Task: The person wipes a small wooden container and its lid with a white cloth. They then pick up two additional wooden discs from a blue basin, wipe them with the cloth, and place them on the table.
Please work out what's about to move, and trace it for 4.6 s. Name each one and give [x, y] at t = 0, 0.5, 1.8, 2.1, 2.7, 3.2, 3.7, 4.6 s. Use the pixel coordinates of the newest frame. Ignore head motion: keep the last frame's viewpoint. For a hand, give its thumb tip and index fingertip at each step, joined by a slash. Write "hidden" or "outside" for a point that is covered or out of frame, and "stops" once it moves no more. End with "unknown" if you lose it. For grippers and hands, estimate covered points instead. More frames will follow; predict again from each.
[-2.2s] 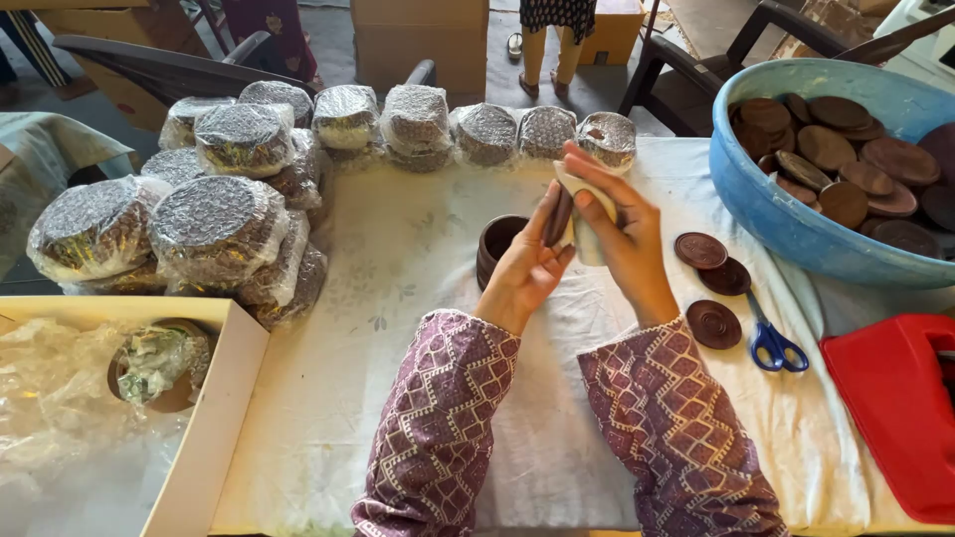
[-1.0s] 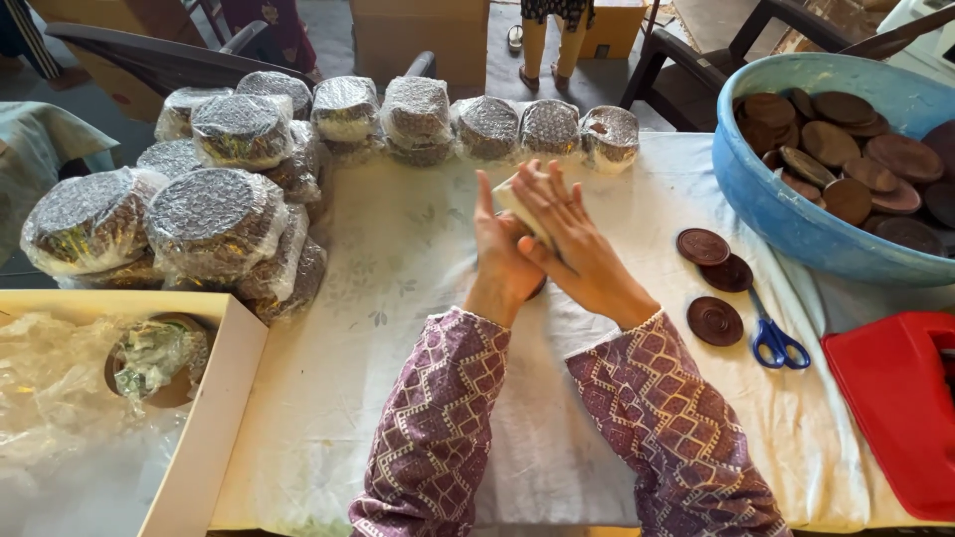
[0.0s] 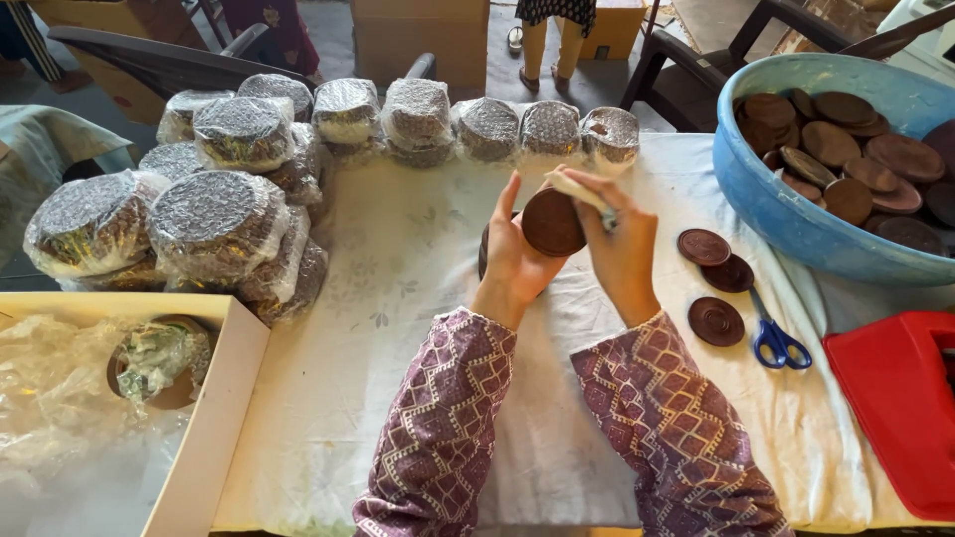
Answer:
white cloth: [582, 194] [523, 205] [527, 200] [572, 195] [515, 208] [538, 180] [607, 192] [536, 191]
dark wooden disc: [554, 222] [515, 211] hidden [553, 214] hidden hidden [559, 214] hidden
left hand: [512, 179]/[565, 176] [460, 176]/[520, 154] [478, 177]/[523, 165] [526, 182]/[545, 171] [455, 178]/[520, 157] [522, 195]/[506, 174] [534, 177]/[524, 151] [467, 170]/[520, 138]
right hand: [573, 198]/[571, 170] [536, 224]/[522, 187] [533, 217]/[525, 174] [562, 201]/[557, 171] [515, 238]/[505, 185] [555, 197]/[533, 169] [582, 190]/[594, 166] [533, 215]/[545, 163]

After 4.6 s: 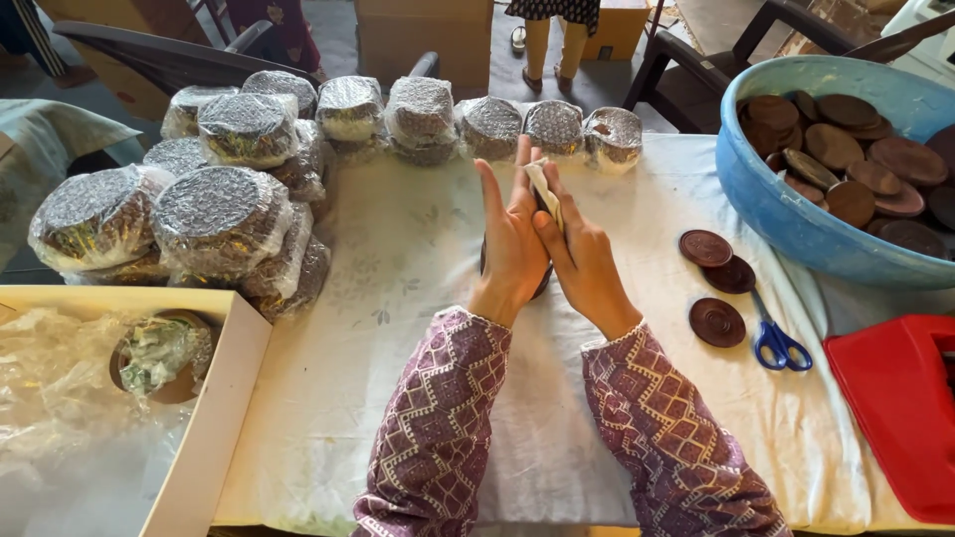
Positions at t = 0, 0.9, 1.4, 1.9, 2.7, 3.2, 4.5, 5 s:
white cloth: [543, 189] [613, 193] [688, 179] [689, 264] [608, 240] [586, 205] [510, 222] [505, 215]
dark wooden disc: [706, 249] [706, 249] [706, 249] [643, 238] [567, 224] [557, 216] [512, 204] hidden
left hand: [474, 168]/[527, 136] [553, 219]/[549, 186] [542, 196]/[540, 172] [557, 201]/[555, 182] [517, 201]/[565, 204] [528, 180]/[558, 163] [453, 182]/[519, 154] [456, 177]/[522, 153]
right hand: [540, 214]/[552, 162] [607, 184]/[608, 170] [695, 162]/[695, 146] [678, 254]/[709, 223] [582, 227]/[582, 200] [581, 216]/[578, 193] [527, 271]/[508, 213] [521, 260]/[502, 202]

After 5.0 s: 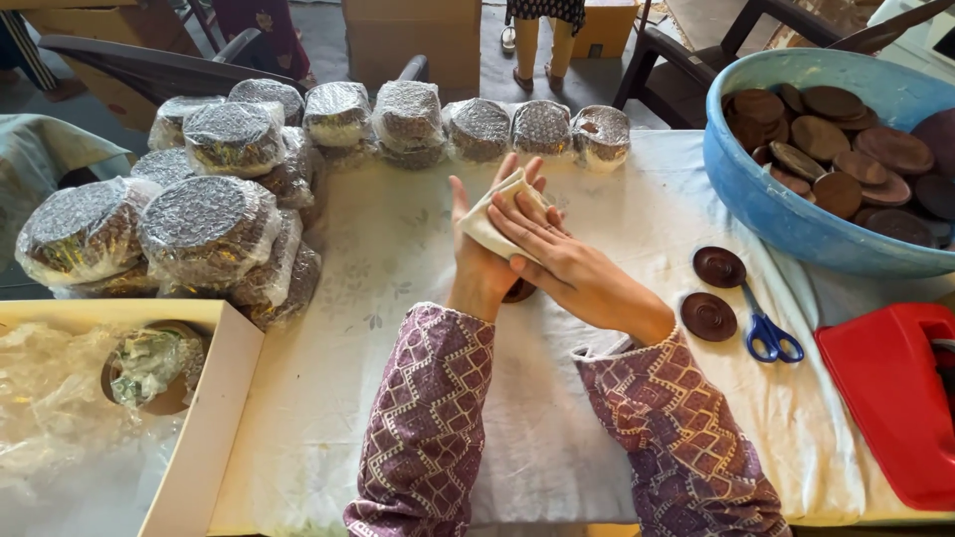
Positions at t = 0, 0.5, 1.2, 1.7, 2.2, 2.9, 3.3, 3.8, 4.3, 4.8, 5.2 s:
white cloth: [497, 218] [490, 214] [509, 201] [490, 210] [505, 194] [512, 199] [493, 215] [498, 203] [525, 201] [555, 183] [548, 186]
dark wooden disc: hidden hidden [501, 217] hidden hidden [503, 210] [489, 198] [506, 206] [525, 215] [544, 223] [546, 231]
left hand: [447, 180]/[513, 155] [463, 185]/[526, 163] [438, 173]/[510, 146] [437, 174]/[507, 144] [457, 181]/[526, 157] [432, 174]/[498, 149] [423, 174]/[485, 149] [455, 179]/[523, 164] [465, 178]/[517, 154] [502, 183]/[559, 184] [504, 186]/[564, 184]
right hand: [514, 263]/[493, 205] [502, 263]/[488, 200] [513, 249]/[522, 177] [503, 267]/[501, 188] [520, 235]/[510, 174] [520, 232]/[522, 175] [505, 258]/[496, 190] [517, 244]/[511, 177] [522, 233]/[528, 173] [554, 207]/[566, 177] [573, 205]/[556, 177]

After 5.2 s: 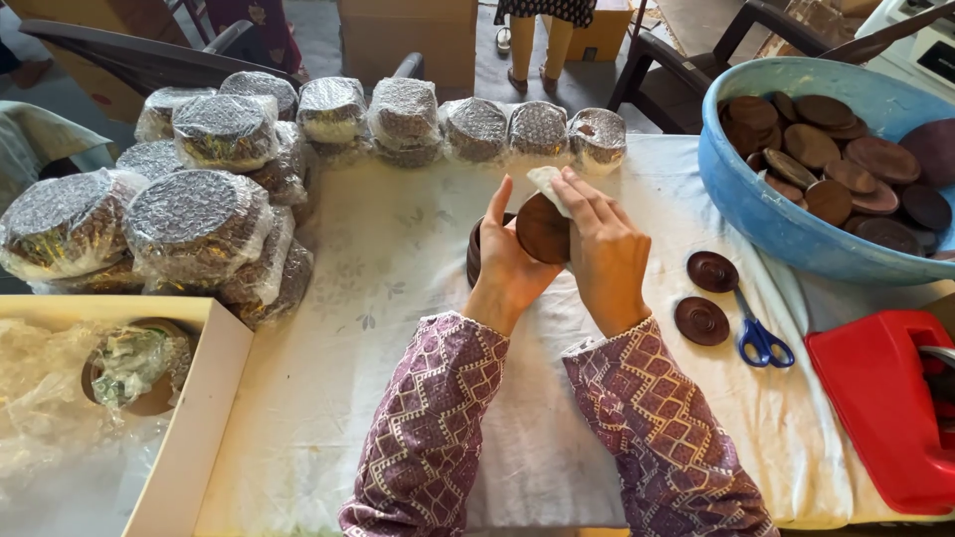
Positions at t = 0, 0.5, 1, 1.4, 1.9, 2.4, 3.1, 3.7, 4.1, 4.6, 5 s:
white cloth: [549, 183] [597, 194] [501, 202] [510, 201] [501, 195] [491, 207] [521, 192] [575, 191] [512, 219] [505, 215] [478, 223]
dark wooden disc: [546, 228] [543, 227] [525, 221] [511, 217] hidden hidden [508, 205] [539, 206] [519, 242] [496, 220] [470, 196]
left hand: [504, 182]/[564, 182] [480, 183]/[549, 169] [475, 184]/[528, 158] [459, 175]/[516, 150] [462, 182]/[521, 195] [442, 179]/[516, 151] [434, 173]/[507, 140] [442, 170]/[505, 137] [484, 190]/[539, 177] [442, 177]/[495, 149] [412, 169]/[475, 140]
right hand: [574, 203]/[558, 175] [600, 191]/[604, 184] [513, 234]/[503, 179] [515, 231]/[511, 169] [522, 229]/[513, 173] [511, 236]/[497, 179] [536, 233]/[523, 165] [569, 196]/[571, 170] [538, 224]/[518, 195] [503, 242]/[499, 181] [488, 266]/[470, 204]

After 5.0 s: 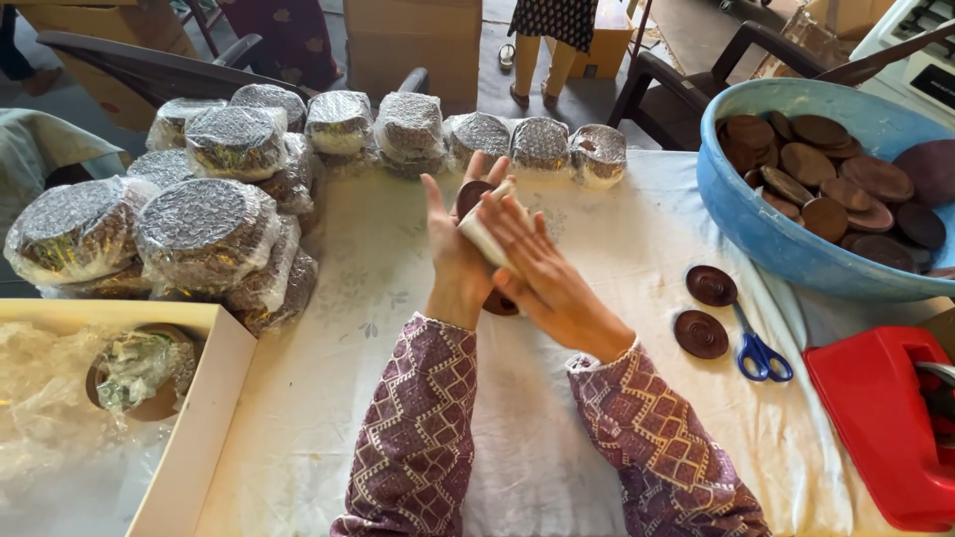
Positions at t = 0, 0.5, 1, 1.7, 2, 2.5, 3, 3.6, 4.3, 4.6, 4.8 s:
white cloth: [485, 231] [480, 234] [501, 232] [512, 236] [473, 239] [521, 199] [538, 207] [623, 206] [707, 190] [858, 210] [898, 222]
dark wooden disc: [476, 206] hidden hidden [512, 258] [519, 249] [534, 229] [546, 234] [579, 231] hidden hidden hidden
left hand: [420, 179]/[482, 152] [449, 194]/[511, 176] [467, 193]/[513, 166] [482, 195]/[533, 179] [417, 201]/[469, 186] [520, 222]/[476, 154] [563, 222]/[506, 165] [598, 275]/[569, 166] [558, 242]/[528, 174] [657, 321]/[658, 285] [691, 336]/[687, 313]
right hand: [495, 273]/[477, 213] [493, 284]/[485, 207] [510, 260]/[503, 200] [512, 246]/[508, 212] [490, 269]/[469, 230] [562, 221]/[518, 206] [557, 223]/[536, 223] [612, 205]/[622, 189] [722, 179]/[745, 165] [863, 203]/[887, 191] [930, 212]/outside

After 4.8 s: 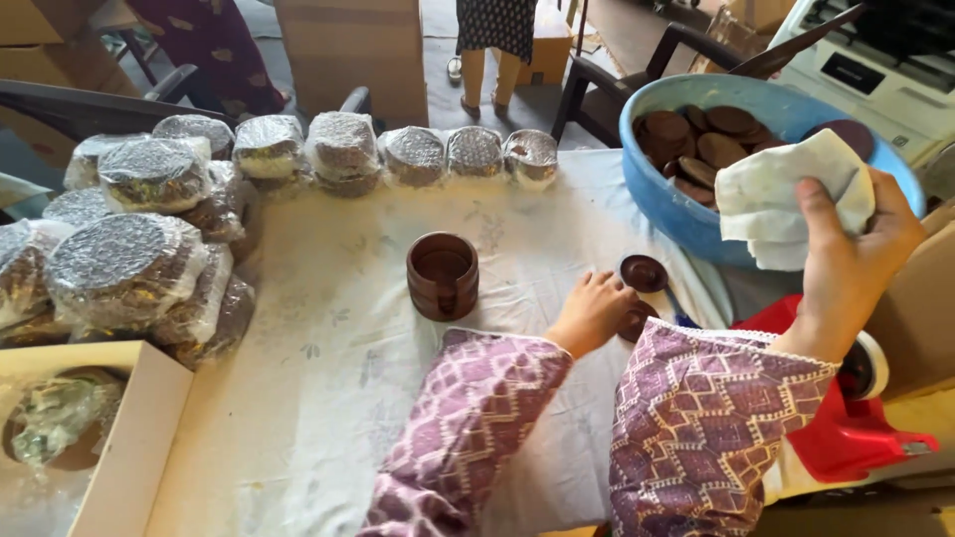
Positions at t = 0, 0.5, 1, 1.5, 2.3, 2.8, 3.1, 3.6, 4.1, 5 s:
white cloth: [782, 195] [762, 186] [585, 202] [471, 229] [449, 236] [460, 239] [468, 220] [478, 217] [454, 214] [433, 225]
dark wooden disc: [637, 319] [617, 298] [438, 219] [451, 222] [443, 215] [453, 219] [450, 221] [463, 224] [448, 224] [420, 202]
left hand: [633, 319]/[629, 297] [624, 315]/[626, 294] [423, 193]/[441, 177] [421, 203]/[470, 183] [411, 197]/[464, 179] [419, 203]/[475, 183] [407, 197]/[469, 178] [420, 205]/[483, 190] [407, 201]/[470, 187] [370, 190]/[429, 170]
right hand: [806, 184]/[834, 172] [787, 174]/[810, 163] [599, 179]/[618, 155] [482, 251]/[467, 208] [456, 264]/[428, 227] [462, 257]/[440, 229] [468, 234]/[463, 192] [477, 222]/[472, 191] [460, 230]/[446, 194] [435, 247]/[433, 196]

